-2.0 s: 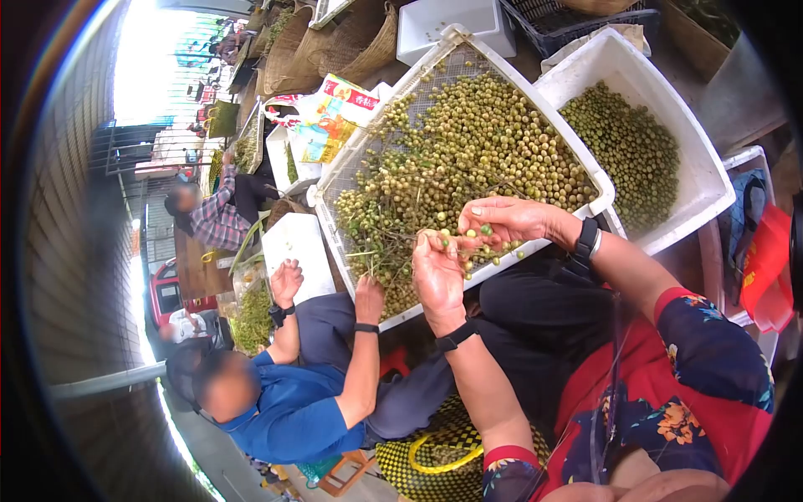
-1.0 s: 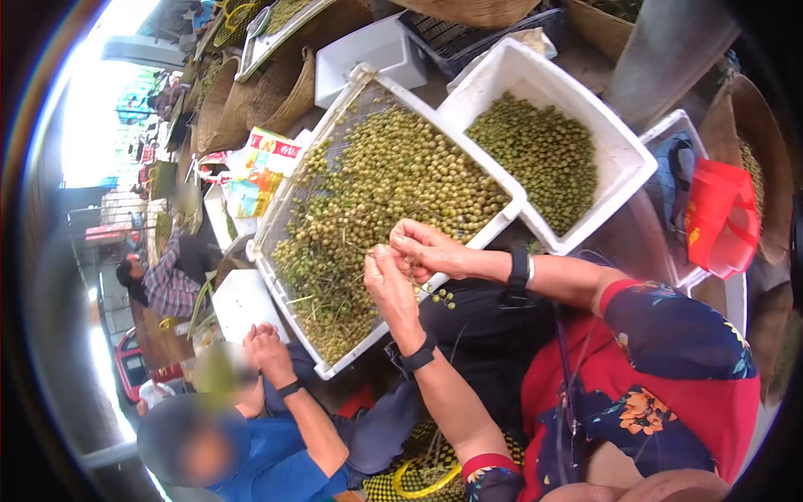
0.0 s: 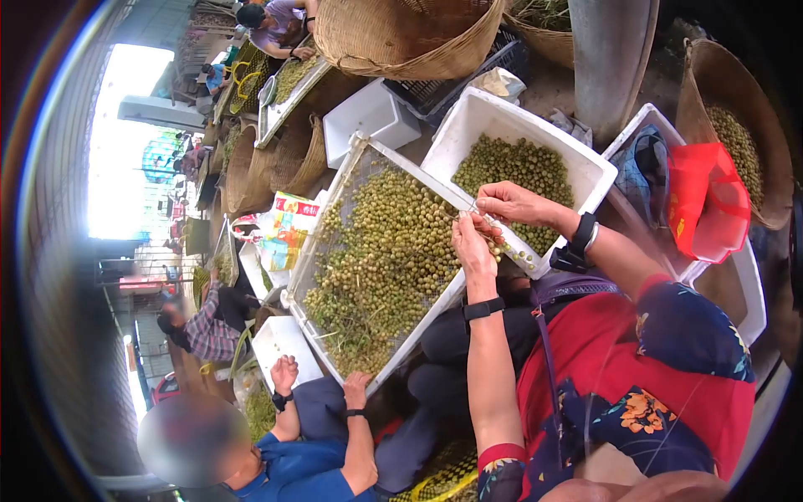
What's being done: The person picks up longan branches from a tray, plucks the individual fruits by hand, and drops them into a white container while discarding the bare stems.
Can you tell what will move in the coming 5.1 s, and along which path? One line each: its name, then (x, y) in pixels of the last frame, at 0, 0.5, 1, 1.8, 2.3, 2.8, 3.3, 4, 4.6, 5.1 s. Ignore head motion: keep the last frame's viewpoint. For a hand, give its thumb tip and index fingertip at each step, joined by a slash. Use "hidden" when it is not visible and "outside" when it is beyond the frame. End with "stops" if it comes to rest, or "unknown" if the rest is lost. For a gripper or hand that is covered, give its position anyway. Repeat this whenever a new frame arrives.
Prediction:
longan branch: (483, 228) (488, 221) (466, 213) (465, 208) (442, 212) (451, 222) (453, 238) (428, 425) hidden hidden
left hand: (459, 212)/(476, 220) (441, 204)/(463, 204) (437, 202)/(456, 203) (441, 202)/(460, 201) (417, 216)/(434, 208) (424, 217)/(445, 214) (423, 236)/(443, 234) (442, 420)/(432, 421) (386, 300)/(371, 293) (388, 295)/(391, 287)
right hand: (480, 200)/(487, 215) (499, 194)/(477, 207) (481, 216)/(484, 224) (514, 210)/(525, 208) (489, 205)/(484, 200) (469, 218)/(469, 228) (475, 236)/(482, 235) (410, 259)/(411, 250) (384, 280)/(385, 274) (407, 251)/(405, 259)

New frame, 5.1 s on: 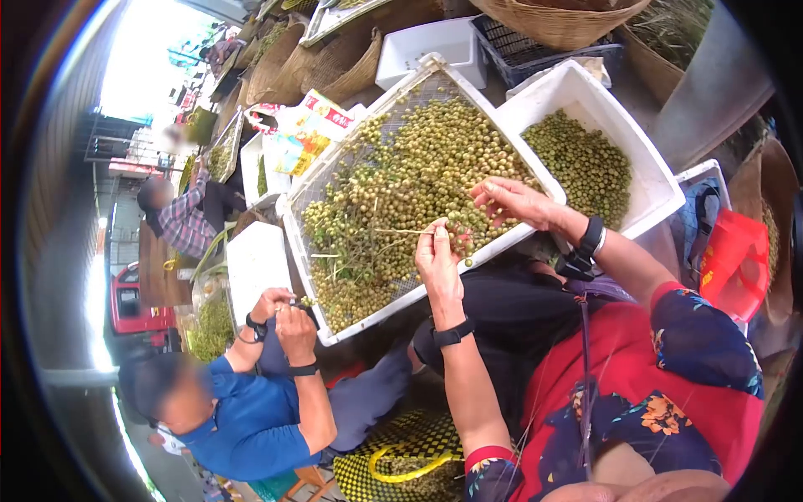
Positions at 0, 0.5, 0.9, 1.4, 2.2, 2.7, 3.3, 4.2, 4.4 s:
longan branch: (452, 235) (564, 194) (586, 188) (584, 174) (592, 183) (573, 184) (581, 176) (513, 231) (387, 368)
left hand: (439, 227)/(445, 220) (557, 184)/(556, 179) (594, 188)/(593, 186) (579, 172)/(578, 168) (600, 180)/(597, 178) (570, 174)/(570, 175) (577, 168)/(576, 168) (507, 230)/(506, 220) (387, 385)/(388, 376)
right hand: (486, 183)/(472, 193) (569, 171)/(553, 183) (588, 160)/(588, 176) (597, 162)/(598, 159) (597, 152)/(592, 169) (590, 151)/(597, 167) (595, 170)/(593, 172) (594, 182)/(593, 185) (556, 177)/(551, 174)

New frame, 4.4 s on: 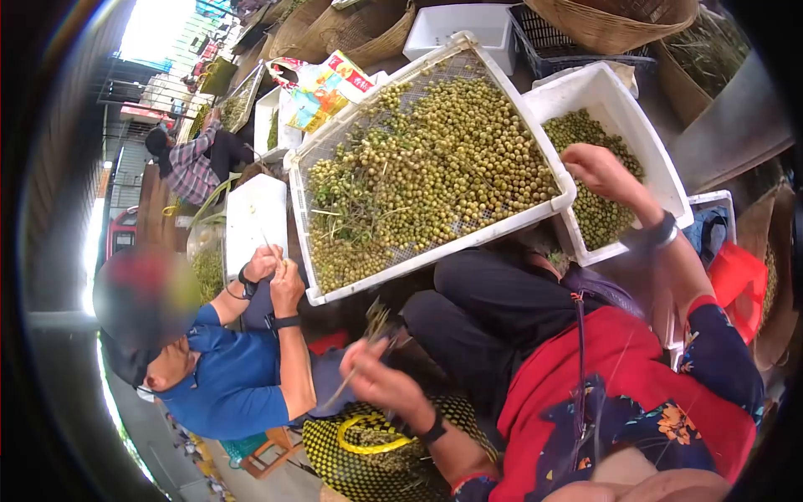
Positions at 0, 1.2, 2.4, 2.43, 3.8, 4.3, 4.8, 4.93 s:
longan branch: hidden (559, 191) (587, 161) (580, 158) (587, 191) (601, 198) (597, 208) (596, 205)
left hand: (369, 349)/(372, 340) (548, 176)/(551, 180) (577, 141)/(581, 152) (571, 137)/(576, 148) (576, 151)/(590, 182) (589, 163)/(598, 172) (589, 160)/(597, 159) (592, 150)/(596, 154)
right hand: (572, 168)/(568, 164) (566, 151)/(556, 149) (614, 175)/(611, 178) (618, 175)/(615, 178) (616, 167)/(615, 166) (612, 220)/(602, 211) (602, 223)/(601, 219) (593, 233)/(593, 225)

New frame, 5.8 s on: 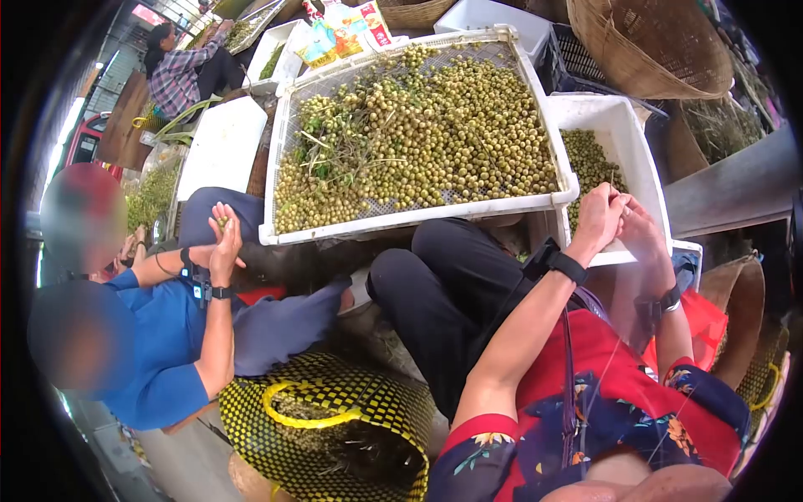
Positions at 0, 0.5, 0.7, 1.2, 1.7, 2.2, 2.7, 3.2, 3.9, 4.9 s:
longan branch: hidden hidden hidden hidden (494, 127) (483, 134) (468, 139) (464, 129) (450, 123) (454, 121)
left hand: (623, 198)/(619, 204) (547, 190)/(543, 196) (315, 281)/(324, 274) (364, 292)/(361, 286) (495, 137)/(482, 127) (470, 129)/(477, 134) (464, 123)/(467, 133) (441, 108)/(445, 118) (436, 110)/(442, 118) (445, 112)/(451, 121)
right hand: (624, 204)/(617, 197) (622, 204)/(618, 195) (577, 165)/(572, 161) (492, 147)/(471, 144) (486, 99)/(493, 100) (491, 144)/(468, 124) (473, 124)/(468, 130) (484, 118)/(470, 125) (469, 129)/(470, 127) (462, 124)/(462, 113)

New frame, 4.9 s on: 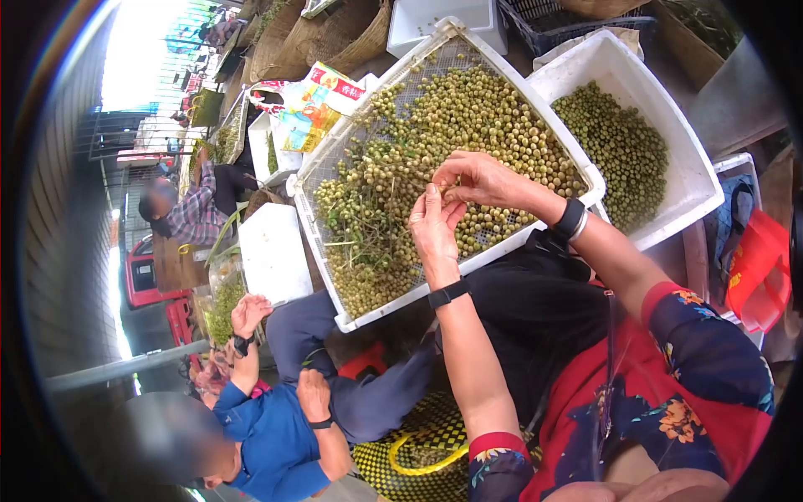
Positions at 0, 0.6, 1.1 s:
longan branch: (442, 191) (451, 213) hidden
left hand: (429, 186)/(441, 185) (444, 208)/(453, 213) (382, 329)/(391, 322)
right hand: (450, 194)/(443, 183) (456, 220)/(463, 211) (513, 179)/(500, 170)

